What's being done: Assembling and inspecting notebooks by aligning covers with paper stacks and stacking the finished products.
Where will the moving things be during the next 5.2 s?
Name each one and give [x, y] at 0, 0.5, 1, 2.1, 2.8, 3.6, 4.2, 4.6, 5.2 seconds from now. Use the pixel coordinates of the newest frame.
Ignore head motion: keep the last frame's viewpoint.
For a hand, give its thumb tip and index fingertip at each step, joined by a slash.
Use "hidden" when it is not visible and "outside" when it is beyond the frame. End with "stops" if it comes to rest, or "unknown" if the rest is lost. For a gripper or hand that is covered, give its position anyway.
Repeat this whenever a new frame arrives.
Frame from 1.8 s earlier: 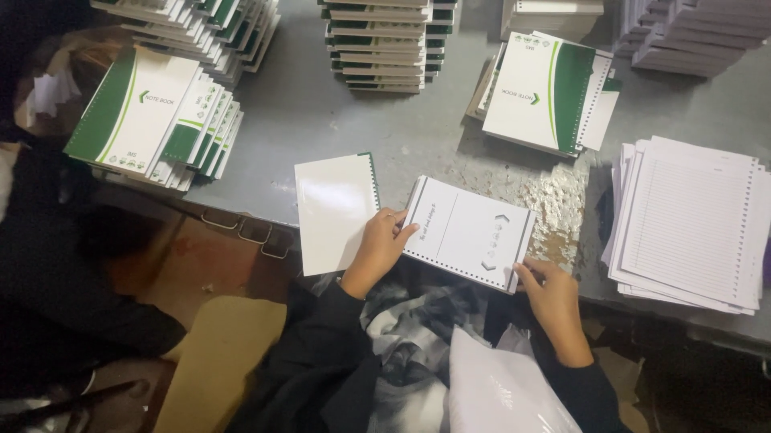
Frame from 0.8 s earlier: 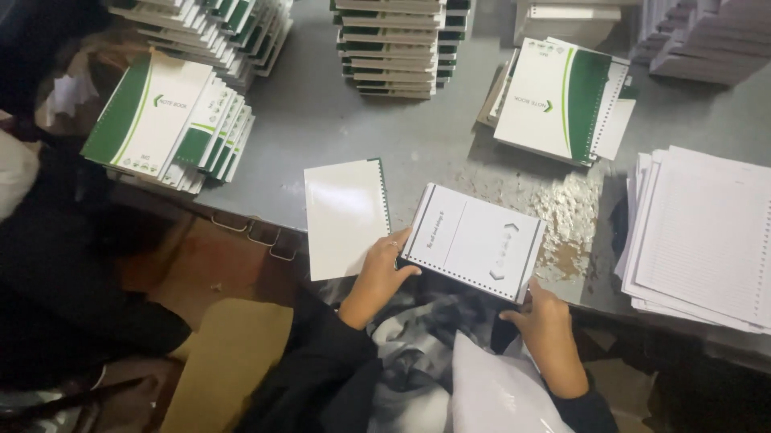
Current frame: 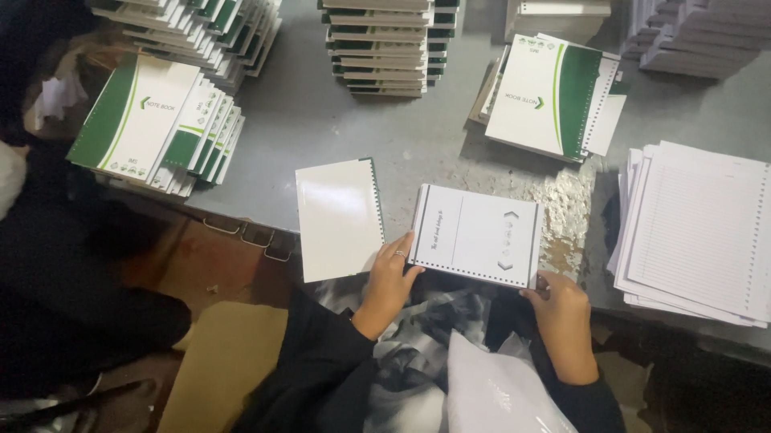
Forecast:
green and white notebook cover: [340, 219] [340, 219] [326, 213] [471, 232] [487, 228] [478, 231] [478, 232] [471, 247] [471, 275]
left hand: [421, 270]/[411, 233] [422, 269]/[414, 233] [338, 265]/[351, 221] [451, 297]/[432, 264] [426, 246]/[418, 226] [420, 246]/[411, 226] [411, 249]/[393, 221] [406, 266]/[391, 238] [418, 276]/[420, 267]
right hand: [525, 294]/[542, 299] [523, 292]/[543, 303] [530, 287]/[542, 264] [472, 325]/[489, 301] [531, 247]/[557, 229] [522, 249]/[543, 231] [536, 259]/[576, 239] [536, 282]/[579, 267] [523, 310]/[544, 289]

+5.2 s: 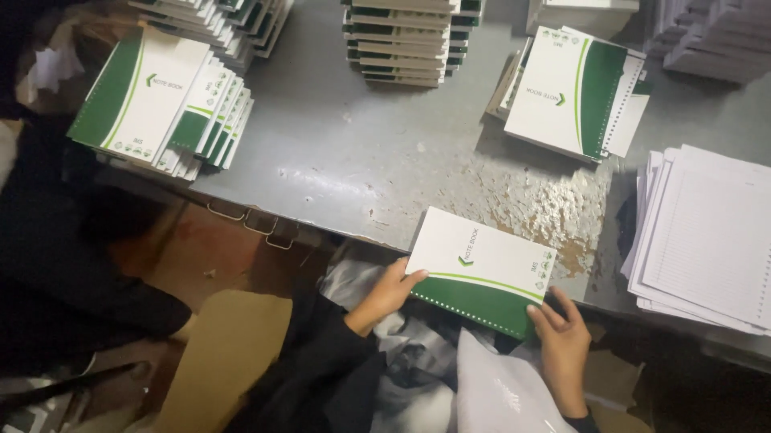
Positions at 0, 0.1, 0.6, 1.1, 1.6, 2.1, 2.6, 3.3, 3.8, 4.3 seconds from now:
green and white notebook cover: [479, 272] [481, 267] [487, 251] [451, 212] [205, 119] [141, 78] [136, 82] [136, 90] stops
green and white notebook cover: [565, 93] [565, 93] [565, 93] [565, 93] [565, 93] [565, 93] [565, 93] [565, 93] [572, 93] [584, 89]
left hand: [425, 270]/[427, 261] [421, 268]/[421, 257] [409, 231]/[412, 221] [381, 220]/[387, 206] [76, 152]/[124, 142] [140, 151]/[91, 146] [142, 151]/[95, 146] [123, 154]/[92, 149] [68, 158]/[42, 148] [287, 173]/[297, 161]
right hand: [531, 309]/[552, 288] [530, 303]/[548, 283] [534, 258]/[539, 257] [500, 252]/[515, 235] [277, 156]/[285, 145] [185, 105]/[205, 100] [179, 107]/[206, 101] outside [498, 140]/[531, 85] [539, 129]/[554, 96]

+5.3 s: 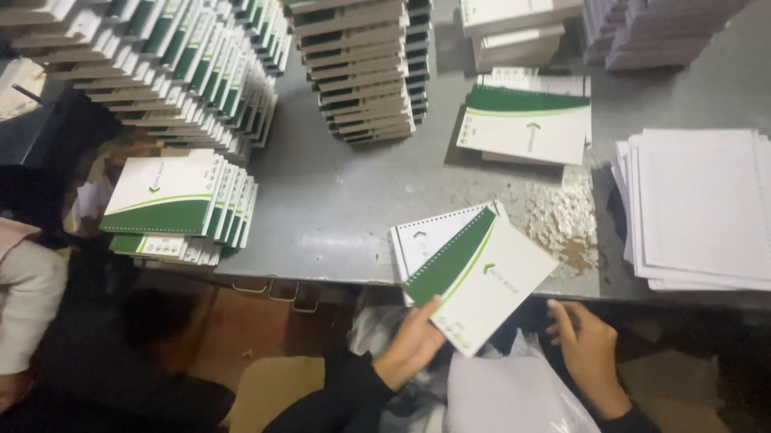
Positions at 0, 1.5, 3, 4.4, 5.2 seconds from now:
green and white notebook cover: [482, 277] [354, 239] stops
punched lined paper stack with title page: [431, 237] [479, 258] [503, 246] [470, 262] [481, 265]
left hand: [440, 299]/[448, 287] [338, 257]/[312, 242] [458, 311]/[454, 281] [444, 261]/[433, 243] [451, 269]/[437, 252]
right hand: [550, 305]/[545, 308] [481, 312]/[476, 318] [528, 289]/[539, 273] [494, 280]/[505, 262] [512, 272]/[515, 255]

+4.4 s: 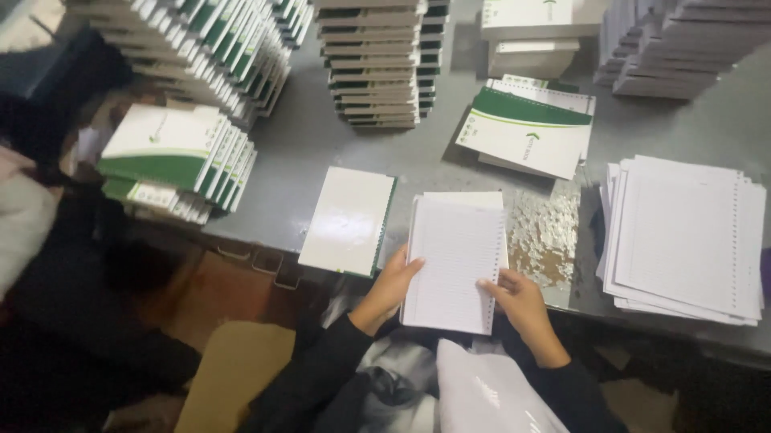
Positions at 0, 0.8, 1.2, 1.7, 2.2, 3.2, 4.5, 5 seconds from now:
punched lined paper stack with title page: [453, 265] [464, 269] [478, 275] [482, 278] [474, 269] [480, 264] stops
left hand: [428, 258]/[421, 241] [434, 268]/[423, 250] [444, 281]/[436, 259] [453, 253]/[446, 224] [487, 255]/[493, 260] [493, 255]/[492, 233] [489, 257]/[493, 245] [500, 263]/[500, 258]
right hand: [473, 285]/[487, 270] [492, 280]/[497, 265] [506, 286]/[513, 284] [502, 281]/[517, 269] [511, 266]/[516, 246] [494, 274]/[521, 244] stops

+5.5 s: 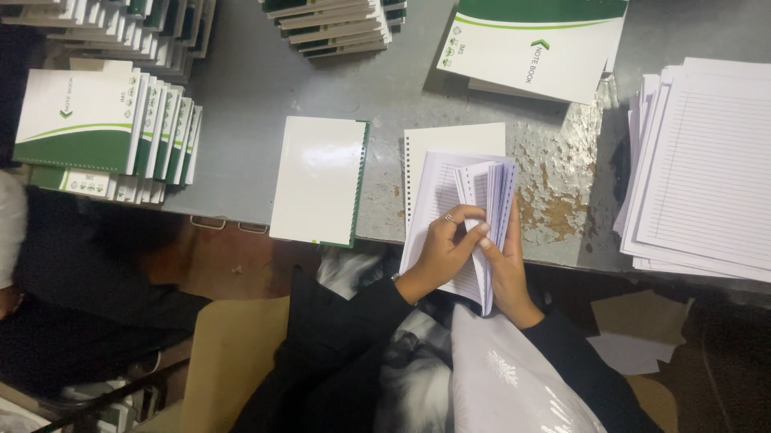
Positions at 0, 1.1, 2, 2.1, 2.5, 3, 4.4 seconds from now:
left hand: [487, 226]/[488, 218] [482, 224]/[475, 190] [486, 226]/[487, 219] [485, 226]/[486, 212] [481, 227]/[486, 217] [486, 226]/[486, 218] [417, 273]/[419, 288]

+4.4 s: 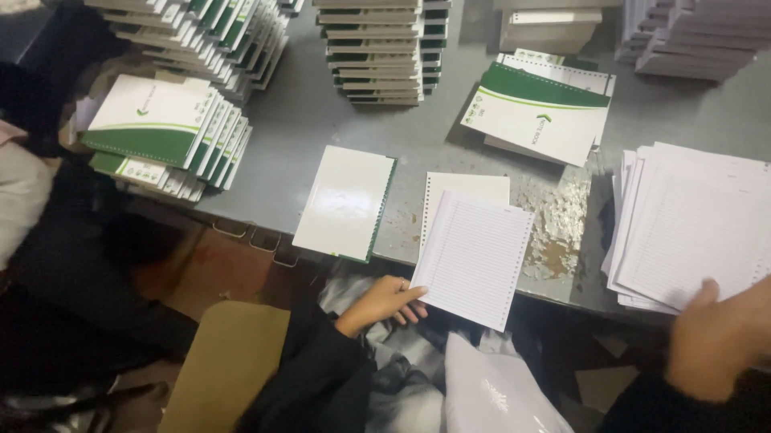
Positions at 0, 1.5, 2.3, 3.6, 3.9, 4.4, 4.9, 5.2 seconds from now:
punched lined paper stack with title page: [473, 259] [497, 234] [514, 233] [470, 241] [471, 240] [472, 248] [476, 242] [475, 236]
plain white punched back cover: [460, 190] [417, 211] [442, 242] [441, 215] stops
left hand: [426, 290]/[425, 306] [404, 235]/[416, 227] [425, 271]/[425, 229] [418, 242]/[404, 216] [417, 249]/[402, 217] [409, 238]/[411, 225] [415, 240]/[412, 216] [415, 242]/[401, 204]

